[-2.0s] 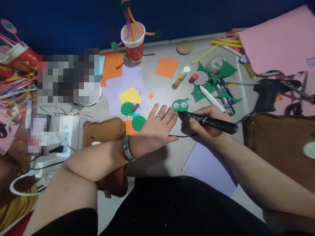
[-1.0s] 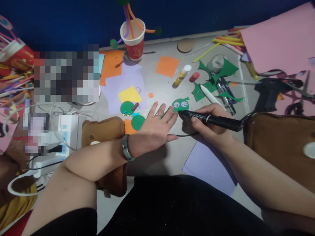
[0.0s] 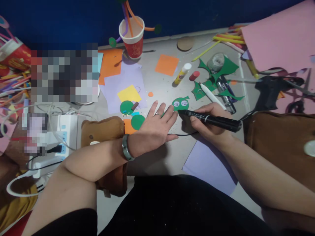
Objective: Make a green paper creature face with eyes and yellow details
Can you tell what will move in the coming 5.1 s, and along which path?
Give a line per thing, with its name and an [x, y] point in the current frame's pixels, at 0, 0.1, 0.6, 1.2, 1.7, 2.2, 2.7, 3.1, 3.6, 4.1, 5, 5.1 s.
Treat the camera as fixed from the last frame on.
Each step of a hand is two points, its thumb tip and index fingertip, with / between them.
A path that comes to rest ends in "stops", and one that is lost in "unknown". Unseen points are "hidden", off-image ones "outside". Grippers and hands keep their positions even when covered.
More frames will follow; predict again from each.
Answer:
thick black marker: [211, 120] [218, 118] [219, 117] [218, 117] [218, 117] [253, 116] [230, 112] [216, 109] [215, 110] [225, 105] [212, 111] [212, 111]
right hand: [189, 117]/[195, 113] [195, 116]/[201, 113] [197, 116]/[203, 114] [195, 116]/[203, 113] [196, 115]/[204, 113] [220, 108]/[231, 107] unknown

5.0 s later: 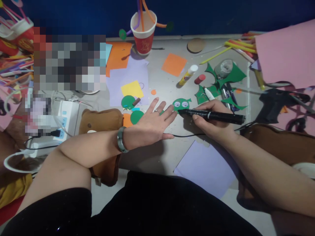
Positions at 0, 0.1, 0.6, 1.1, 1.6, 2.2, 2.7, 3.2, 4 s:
thick black marker: [212, 115] [212, 116] [214, 116] [217, 116] [220, 115] [223, 114] [220, 126] [215, 123] [215, 124]
right hand: [188, 116]/[196, 112] [187, 116]/[196, 112] [191, 116]/[198, 113] [195, 115]/[201, 113] [198, 114]/[203, 113] [200, 112]/[207, 112] [195, 121]/[205, 117] [193, 118]/[200, 115] [193, 119]/[200, 115]

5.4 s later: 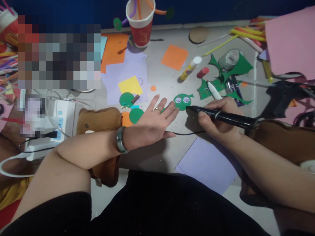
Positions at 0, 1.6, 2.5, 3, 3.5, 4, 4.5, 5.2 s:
thick black marker: [221, 115] [213, 119] [220, 116] [224, 114] [222, 118] [214, 118] [214, 117] [223, 116]
right hand: [197, 113]/[204, 109] [188, 116]/[196, 112] unknown

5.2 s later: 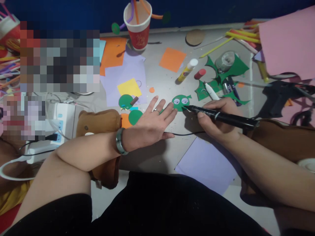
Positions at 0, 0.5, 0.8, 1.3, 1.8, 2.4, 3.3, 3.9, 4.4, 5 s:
thick black marker: [220, 116] [220, 116] [220, 116] [220, 116] [220, 116] [230, 114] [218, 120] [211, 153] [243, 130] [218, 123]
left hand: [173, 133]/[175, 110] [173, 134]/[175, 110] [173, 134]/[175, 110] [173, 133]/[175, 110] [173, 133]/[175, 110] [174, 133]/[175, 110] [175, 131]/[173, 108] [174, 129]/[171, 109] [185, 144]/[179, 135] [174, 121]/[171, 110]

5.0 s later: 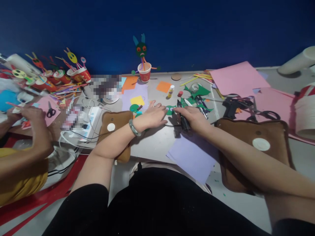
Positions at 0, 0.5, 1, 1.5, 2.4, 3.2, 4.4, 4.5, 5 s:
thick black marker: [191, 118] [181, 115] [187, 110] [186, 110] [183, 111] [184, 112] [218, 100] [218, 100] [202, 99]
left hand: [166, 120]/[165, 115] [172, 128]/[167, 117] [174, 132]/[169, 114] [174, 134]/[170, 116] [174, 133]/[170, 116] [173, 132]/[170, 116] stops

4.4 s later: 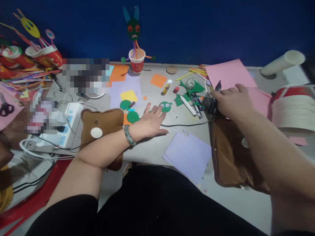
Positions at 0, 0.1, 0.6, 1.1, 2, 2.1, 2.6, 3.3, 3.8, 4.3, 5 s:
thick black marker: [215, 98] [214, 99] [201, 97] stops
white pen: [188, 106] [188, 106] [185, 102] [185, 108] [184, 113] stops
right hand: [217, 100]/[210, 100] [215, 99]/[210, 99] [185, 108]/[186, 105] [183, 103]/[180, 102] [173, 112]/[175, 113] stops

